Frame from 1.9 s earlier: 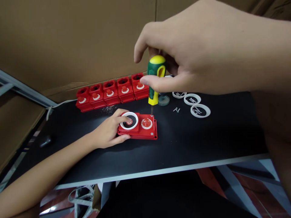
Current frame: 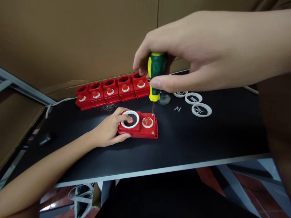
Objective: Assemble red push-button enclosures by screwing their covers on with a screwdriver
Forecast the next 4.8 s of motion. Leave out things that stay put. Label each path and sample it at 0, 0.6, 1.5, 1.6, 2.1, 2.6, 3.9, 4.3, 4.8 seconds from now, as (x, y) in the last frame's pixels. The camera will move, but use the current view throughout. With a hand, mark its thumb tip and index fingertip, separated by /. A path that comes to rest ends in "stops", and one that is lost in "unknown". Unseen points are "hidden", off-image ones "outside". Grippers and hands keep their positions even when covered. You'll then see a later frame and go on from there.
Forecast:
green and yellow screwdriver: (156, 81) (155, 84) (156, 69) (174, 50) (162, 111) (167, 111) (180, 100) (180, 100) (216, 75)
red enclosure cover with white rings: (138, 122) (138, 122) (140, 123) (142, 124) (142, 121) (148, 121) stops
red enclosure base tray: (140, 136) (139, 136) (144, 136) (144, 137) (147, 132) (152, 133) stops
left hand: (130, 135)/(131, 122) (130, 135)/(131, 121) (144, 129)/(151, 122) (145, 129)/(149, 121) (143, 132)/(140, 116) (149, 136)/(146, 115) (148, 136)/(147, 119) (150, 135)/(148, 117) (144, 133)/(148, 117)
right hand: (154, 81)/(141, 75) (166, 88)/(143, 82) (156, 75)/(155, 67) (164, 68)/(162, 56) (151, 114)/(153, 111) (160, 116)/(159, 115) (180, 105)/(177, 106) (178, 102)/(173, 105) (227, 41)/(207, 63)

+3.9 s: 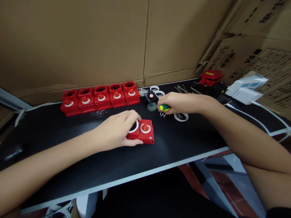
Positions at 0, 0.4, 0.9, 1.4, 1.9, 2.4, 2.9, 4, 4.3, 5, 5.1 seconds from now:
green and yellow screwdriver: (165, 108) (165, 108) (189, 89) (175, 105) (163, 102) (163, 104) (164, 102) (161, 106) (162, 99) (160, 99) (165, 98)
red enclosure base tray: (142, 140) (143, 140) (142, 140) (143, 137) stops
small silver screw: (151, 138) (151, 138) (151, 138) (151, 138) (153, 132) (153, 131) stops
left hand: (139, 141)/(138, 124) (141, 140)/(139, 122) (135, 138)/(139, 123) (138, 137)/(138, 119) (137, 136)/(138, 120) stops
right hand: (165, 112)/(163, 113) (164, 109)/(160, 112) (193, 70)/(183, 81) (167, 96)/(167, 100) (155, 125)/(155, 111) (159, 126)/(154, 111) (157, 127)/(159, 109) (159, 125)/(153, 117) (150, 127)/(154, 105) (156, 121)/(151, 109) (154, 127)/(155, 110)

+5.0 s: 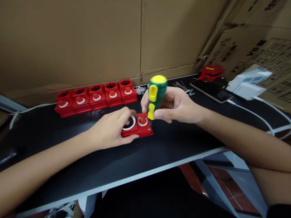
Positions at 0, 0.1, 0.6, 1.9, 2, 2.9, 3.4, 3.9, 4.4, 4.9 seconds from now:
green and yellow screwdriver: (155, 98) (160, 97) (149, 101) (156, 98) (158, 97) (161, 97) (169, 101) (163, 96) (178, 68) (158, 120)
right hand: (151, 122)/(146, 109) (149, 128)/(150, 110) (150, 118)/(140, 112) (150, 121)/(141, 112) (151, 121)/(143, 114) (154, 122)/(144, 113) (152, 136)/(148, 105) (159, 112)/(145, 104) (163, 96)/(160, 81) (154, 126)/(153, 126)

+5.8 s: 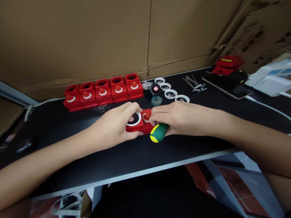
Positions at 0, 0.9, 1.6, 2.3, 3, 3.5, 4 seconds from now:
green and yellow screwdriver: (160, 132) (171, 141) (168, 104) (169, 96) (167, 96) (162, 102) (160, 111)
red enclosure cover with white rings: (141, 120) (140, 121) (139, 120) (139, 120) (132, 108) hidden hidden
left hand: (140, 132)/(139, 117) (140, 134)/(144, 121) (139, 132)/(142, 117) (139, 133)/(141, 111) (134, 122)/(133, 97) unknown
right hand: (159, 130)/(155, 126) (160, 127)/(159, 135) (173, 106)/(173, 107) (173, 100)/(175, 100) (170, 101)/(168, 101) (165, 106)/(160, 103) (158, 117)/(154, 110)

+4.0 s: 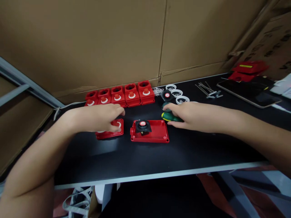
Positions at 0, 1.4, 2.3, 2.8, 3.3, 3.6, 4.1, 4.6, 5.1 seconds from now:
green and yellow screwdriver: (171, 117) (178, 130) stops
red enclosure base tray: (150, 132) (150, 132) (150, 132) (151, 141) stops
black square push button with red center: (143, 126) (143, 126) (143, 126) (143, 126) (143, 126) (143, 126) (154, 122) (166, 96) (166, 94)
right hand: (169, 122)/(165, 115) (165, 123)/(164, 118) (176, 109)/(177, 111) (172, 109)/(175, 108) (174, 106)/(178, 105) (164, 114)/(166, 113) (164, 119)/(161, 122) (173, 96)/(175, 97) (175, 94)/(171, 95)

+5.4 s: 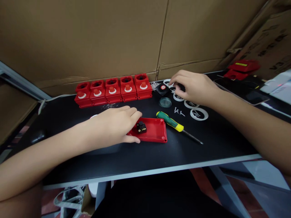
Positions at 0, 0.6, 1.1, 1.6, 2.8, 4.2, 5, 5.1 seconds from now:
red enclosure cover with white rings: (95, 116) (106, 123) (109, 114) (136, 133) (150, 143) (154, 140) stops
red enclosure base tray: (147, 130) (141, 113) stops
left hand: (134, 140)/(134, 123) (113, 137)/(117, 113) (109, 127)/(108, 111) (134, 150)/(128, 124) (142, 159)/(142, 137) (149, 157)/(147, 135) (149, 158)/(148, 133) (149, 157)/(149, 130)
right hand: (175, 87)/(168, 87) (162, 111)/(167, 114) (169, 103)/(167, 108) (158, 141)/(152, 116) (146, 158)/(148, 134) (144, 152)/(153, 137) (147, 155)/(152, 137) (148, 155)/(152, 137)

